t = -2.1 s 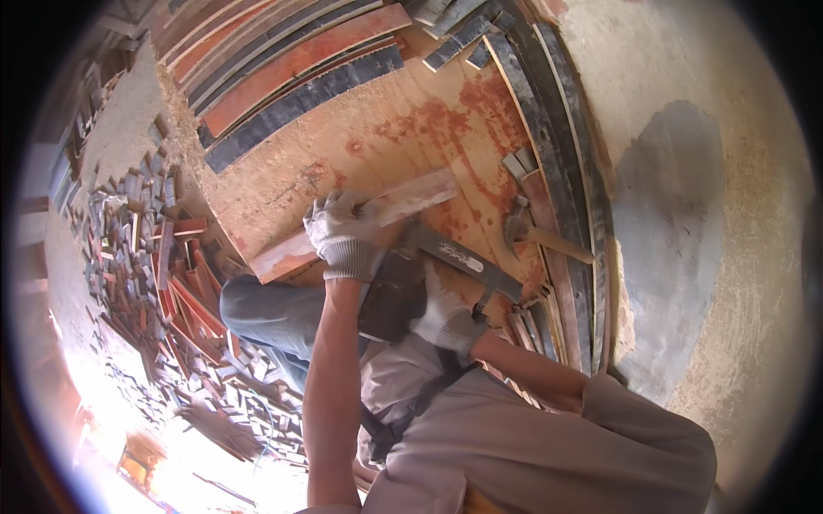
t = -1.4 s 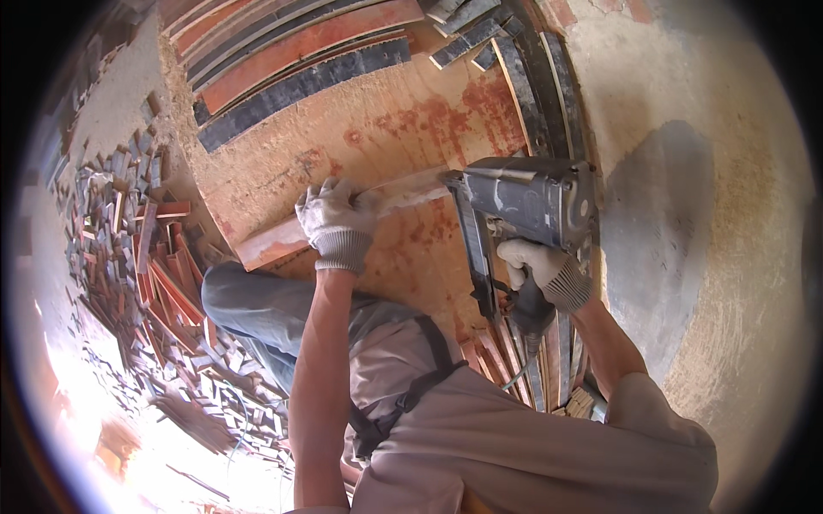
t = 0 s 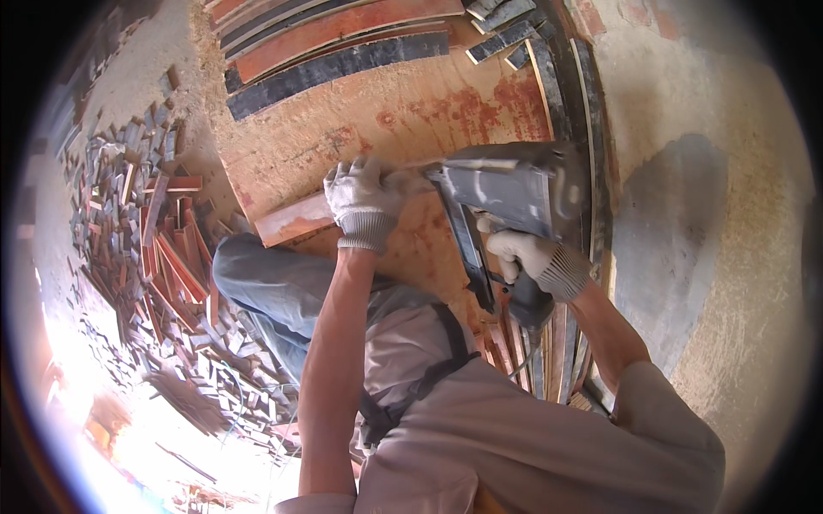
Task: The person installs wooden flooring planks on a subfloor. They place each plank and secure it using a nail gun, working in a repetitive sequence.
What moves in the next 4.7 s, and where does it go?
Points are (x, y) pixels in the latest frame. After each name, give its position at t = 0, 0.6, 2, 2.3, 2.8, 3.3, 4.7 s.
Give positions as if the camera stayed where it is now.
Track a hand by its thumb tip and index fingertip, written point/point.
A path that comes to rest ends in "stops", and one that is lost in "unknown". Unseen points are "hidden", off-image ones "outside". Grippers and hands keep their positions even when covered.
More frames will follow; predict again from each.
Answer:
dark gray nail gun: (499, 206) (510, 214) (474, 247) (457, 248) (447, 249) (425, 272) (410, 277)
pair of pale reddish-brown planks: (360, 198) (361, 194) (419, 180) (418, 183) (418, 175) (369, 183) hidden
black-faced plank: (334, 68) (334, 68) (334, 68) (334, 68) (334, 68) (334, 68) (324, 115)
orange-red plank: (345, 26) (345, 26) (345, 26) (345, 26) (345, 26) (345, 26) (330, 147)
left hand: (398, 174)/(388, 174) (272, 205)/(271, 227) (375, 235)/(349, 216) (384, 231)/(357, 213) (383, 239)/(356, 219) (278, 233)/(286, 216) (274, 222)/(229, 211)
right hand: (493, 237)/(488, 246) (501, 241)/(500, 262) (464, 277)/(473, 296) (449, 286)/(459, 295) (437, 287)/(443, 286) (430, 308)/(443, 258) (408, 101)/(408, 98)

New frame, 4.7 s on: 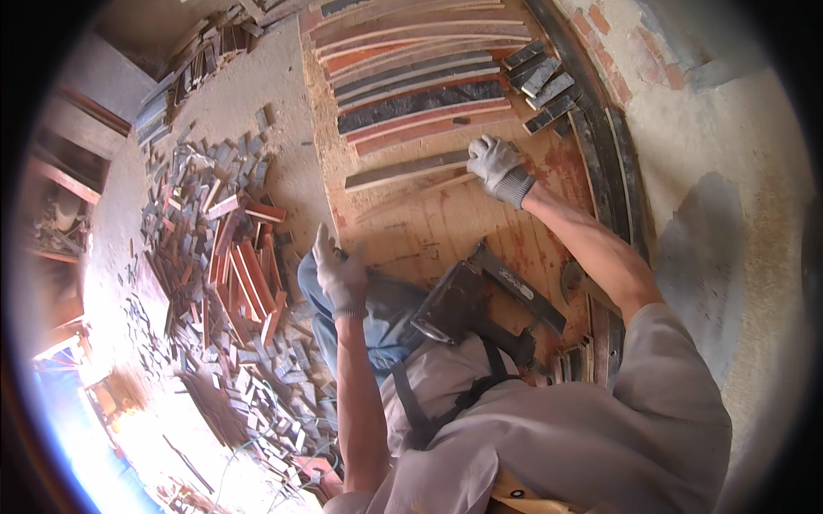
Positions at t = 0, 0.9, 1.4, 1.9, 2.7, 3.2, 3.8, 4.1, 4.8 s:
black-faced plank: (411, 167) (432, 161) (434, 172) (435, 186) (457, 188) (435, 212) (438, 227) stops
orange-red plank: (414, 194) (434, 194) (436, 202) (432, 203) (448, 205) (434, 201) (437, 217) stops
left hand: (362, 242)/(324, 226) (366, 224)/(358, 214) (363, 227)/(358, 220) (357, 229)/(339, 204) (352, 225)/(343, 227) (341, 229)/(339, 225) (352, 246)/(342, 240) stops
right hand: (478, 164)/(478, 161) (520, 169)/(517, 158) (519, 171)/(506, 162) (521, 173)/(508, 163) (547, 175)/(545, 168) (517, 192)/(521, 182) (519, 211)/(523, 204) (518, 213)/(523, 207) (521, 206)/(521, 202)

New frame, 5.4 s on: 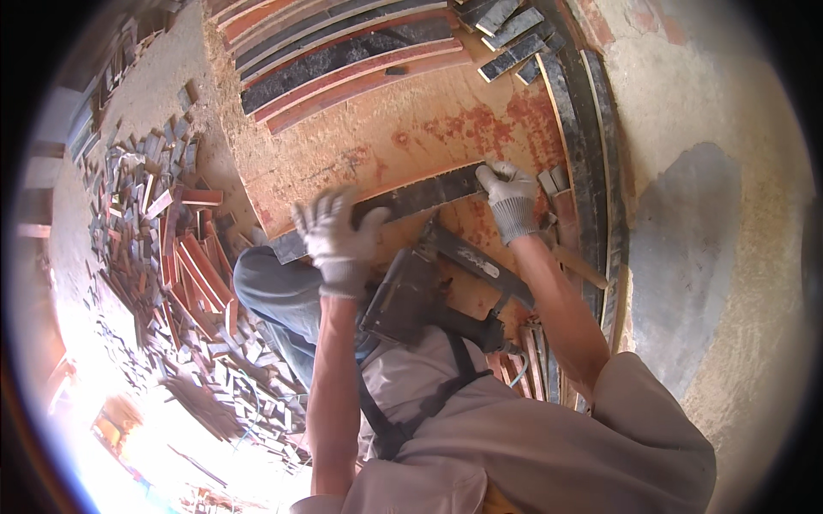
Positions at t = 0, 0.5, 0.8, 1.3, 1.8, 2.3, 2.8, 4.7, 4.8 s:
dark gray nail gun: (422, 296) (422, 296) (429, 292) (555, 212) (554, 205) (528, 207) (503, 208) (479, 258) (475, 259)
black-faced plank: (383, 206) (386, 203) (384, 203) (385, 204) (385, 203) (372, 209) (366, 211) (438, 197) (438, 196)
orange-red plank: (381, 194) hidden hidden hidden hidden hidden hidden (431, 185) (430, 184)
left hand: (375, 212)/(354, 194) (387, 193)/(380, 196) (387, 194)/(378, 196) (387, 194)/(379, 197) (389, 193)/(379, 197) (389, 192)/(380, 194) (392, 189)/(381, 187) (402, 252)/(368, 231) (402, 251)/(369, 229)
right hand: (479, 166)/(480, 161) (468, 260)/(494, 214) (434, 324)/(450, 266) (543, 253)/(547, 271) (544, 244)/(532, 235) (520, 242)/(512, 241) (499, 241)/(487, 236) (467, 293)/(478, 311) (465, 296)/(476, 312)

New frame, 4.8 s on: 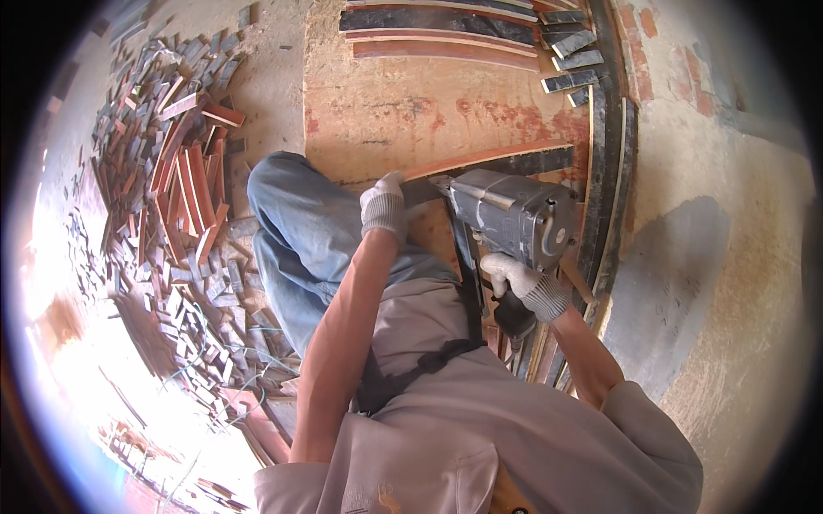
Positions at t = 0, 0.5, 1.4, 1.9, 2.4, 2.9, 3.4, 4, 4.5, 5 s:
dark gray nail gun: (502, 225) (494, 248) (449, 236) stops
black-faced plank: (473, 170) (445, 172) hidden hidden hidden hidden hidden hidden hidden hidden
orange-red plank: (469, 157) (446, 151) hidden hidden hidden hidden hidden hidden hidden hidden
black-faced plank: (437, 22) (437, 22) (416, 25) (407, 101) (429, 131) (417, 138) (436, 146) (428, 144) (416, 151) (415, 157)
red plank: (441, 37) (441, 37) (418, 41) (407, 113) (429, 143) (433, 168) (431, 164) (425, 158) (414, 167) (412, 173)
faded orange plank: (445, 50) (445, 50) (445, 50) (441, 73) stops
left hand: (424, 208)/(399, 179) (374, 192)/(354, 165) (233, 220)/(232, 214) (313, 142)/(274, 129) (338, 135)/(310, 137) (330, 149)/(317, 131) (319, 147)/(325, 134) (319, 149)/(316, 143) (319, 159)/(305, 153) (314, 166)/(303, 160)
right hand: (483, 257)/(487, 277) (471, 281)/(482, 259) (497, 50)/(500, 35) (491, 130)/(496, 114) (517, 136)/(520, 145) (536, 174)/(532, 167) (535, 172)/(532, 167) (526, 161)/(527, 156) (511, 168)/(511, 164) (509, 172)/(511, 166)

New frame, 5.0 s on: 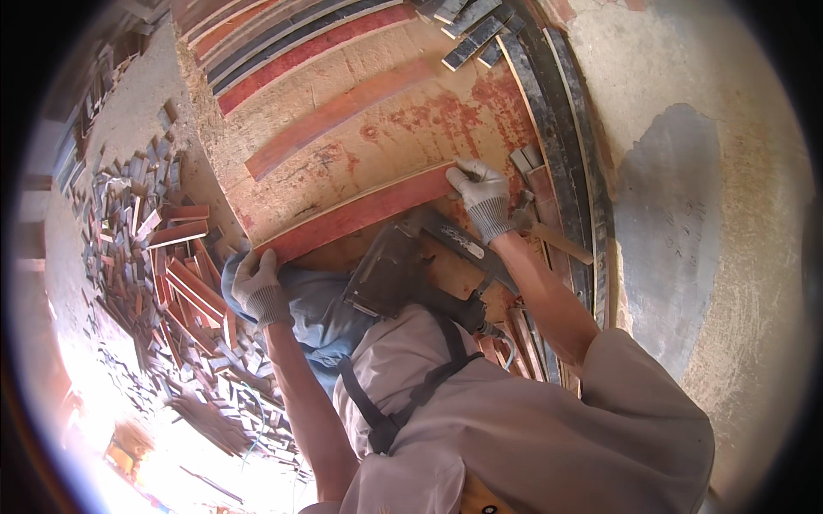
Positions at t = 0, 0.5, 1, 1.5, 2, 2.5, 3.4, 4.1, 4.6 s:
dark gray nail gun: (406, 270) (406, 270) (406, 270) (406, 270) (406, 270) (406, 270) (522, 224) (520, 190) (497, 194)
left hand: (268, 251)/(258, 248) (268, 252)/(258, 249) (267, 253)/(259, 251) (270, 252)/(257, 252) (356, 233)/(337, 202) (368, 211)/(352, 198) (363, 197)/(354, 201) stops
right hand: (449, 170)/(451, 161) (449, 168)/(450, 159) (448, 164)/(448, 153) (450, 164)/(452, 157) (451, 163)/(452, 162) (451, 167)/(452, 166) (515, 269)/(518, 272) (516, 225)/(524, 244) (497, 235)/(491, 235)

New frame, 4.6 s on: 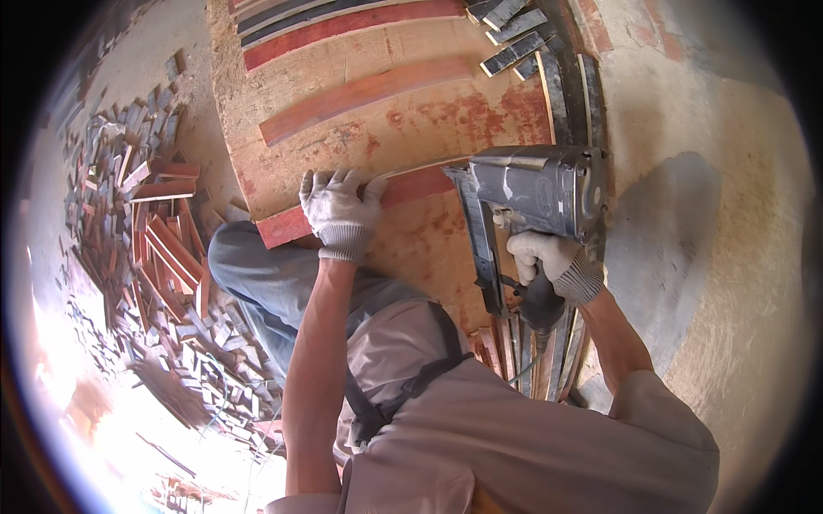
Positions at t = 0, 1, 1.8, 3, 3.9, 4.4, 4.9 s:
dark gray nail gun: (522, 206) (515, 223) (499, 237) (471, 242) (506, 233) (517, 220) (431, 262)
black-faced plank: (366, 180) (389, 171) (429, 175) (423, 169) (421, 170) (421, 168) (227, 204)
red plank: (366, 198) (390, 197) (433, 191) (430, 180) (429, 182) (427, 182) (245, 220)
left hand: (380, 181)/(368, 183) (300, 192)/(295, 211) (351, 201)/(350, 203) (371, 219)/(362, 203) (361, 207)/(353, 197) (350, 198)/(348, 197) (169, 291)/(168, 275)
right hand: (511, 243)/(502, 242) (503, 253)/(516, 274) (482, 266)/(484, 285) (456, 273)/(464, 288) (483, 265)/(490, 285) (503, 245)/(505, 267) (442, 289)/(450, 254)

